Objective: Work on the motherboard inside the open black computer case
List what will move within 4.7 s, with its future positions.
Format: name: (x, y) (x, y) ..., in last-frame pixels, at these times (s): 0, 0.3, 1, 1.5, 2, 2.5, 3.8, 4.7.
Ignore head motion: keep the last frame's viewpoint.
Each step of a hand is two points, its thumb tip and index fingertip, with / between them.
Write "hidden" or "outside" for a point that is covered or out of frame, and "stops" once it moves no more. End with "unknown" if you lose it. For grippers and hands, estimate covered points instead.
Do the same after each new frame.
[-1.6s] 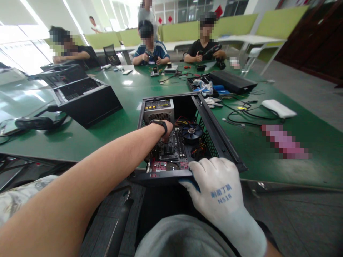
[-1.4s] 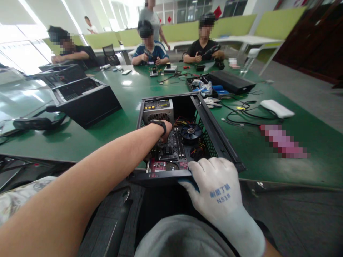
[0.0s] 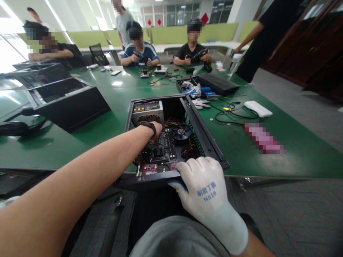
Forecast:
open black computer case with motherboard: (173, 139) (171, 139) (170, 137) (158, 102) (156, 89) (162, 106) (172, 139) (171, 139)
left hand: (155, 145)/(157, 137) (156, 149)/(158, 138) (167, 130)/(163, 130) (148, 92)/(146, 104) (140, 110)/(136, 118) (145, 105)/(146, 100) (152, 147)/(156, 138) (154, 145)/(156, 137)
right hand: (173, 181)/(181, 172) (173, 180)/(181, 171) (175, 174)/(181, 169) (161, 112)/(169, 106) (158, 96)/(164, 90) (163, 120)/(170, 115) (174, 181)/(180, 170) (174, 180)/(179, 169)

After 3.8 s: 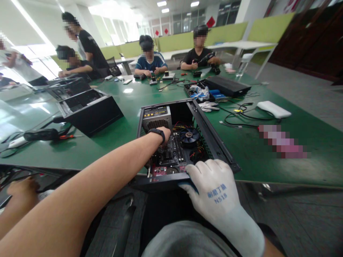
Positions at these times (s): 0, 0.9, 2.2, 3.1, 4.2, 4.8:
open black computer case with motherboard: (181, 142) (180, 143) (180, 142) (180, 142) (164, 98) (164, 97)
right hand: (184, 183)/(189, 172) (183, 182)/(188, 171) (183, 182)/(189, 172) (184, 182)/(190, 173) (166, 104)/(172, 98) (165, 105)/(171, 99)

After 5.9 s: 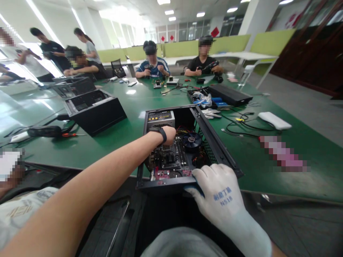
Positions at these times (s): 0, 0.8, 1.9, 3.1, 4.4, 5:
left hand: (170, 142)/(170, 140) (165, 154)/(168, 145) (166, 152)/(168, 145) (166, 151)/(168, 144) (166, 153)/(168, 145) (166, 153)/(168, 144)

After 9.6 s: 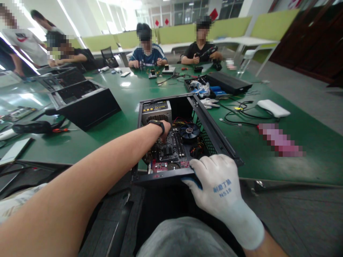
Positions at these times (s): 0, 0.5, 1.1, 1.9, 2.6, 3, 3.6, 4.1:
open black computer case with motherboard: (181, 137) (181, 137) (180, 139) (180, 138) (180, 138) (180, 138) (180, 138) (172, 114)
left hand: (163, 146)/(166, 135) (163, 146)/(166, 137) (162, 145)/(164, 137) (162, 144)/(164, 138) (162, 145)/(165, 137) (164, 145)/(164, 138) (176, 135)/(170, 130) (159, 90)/(156, 99)
right hand: (186, 177)/(193, 167) (186, 177)/(192, 167) (185, 177)/(191, 166) (185, 176)/(191, 165) (185, 177)/(191, 166) (186, 178)/(192, 167) (183, 177)/(193, 168) (172, 129)/(182, 123)

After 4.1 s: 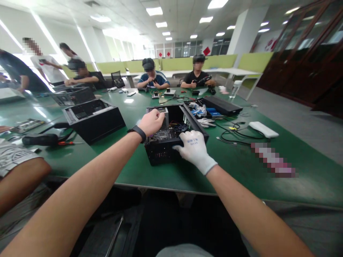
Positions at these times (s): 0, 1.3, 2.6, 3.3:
open black computer case with motherboard: (174, 133) (177, 148) (181, 155) (182, 155)
left hand: (164, 113)/(161, 120) (168, 144)/(167, 141) (163, 162)/(166, 152) (162, 162)/(166, 152)
right hand: (174, 146)/(183, 140) (180, 170)/(187, 163) (185, 193)/(193, 185) (186, 194)/(193, 185)

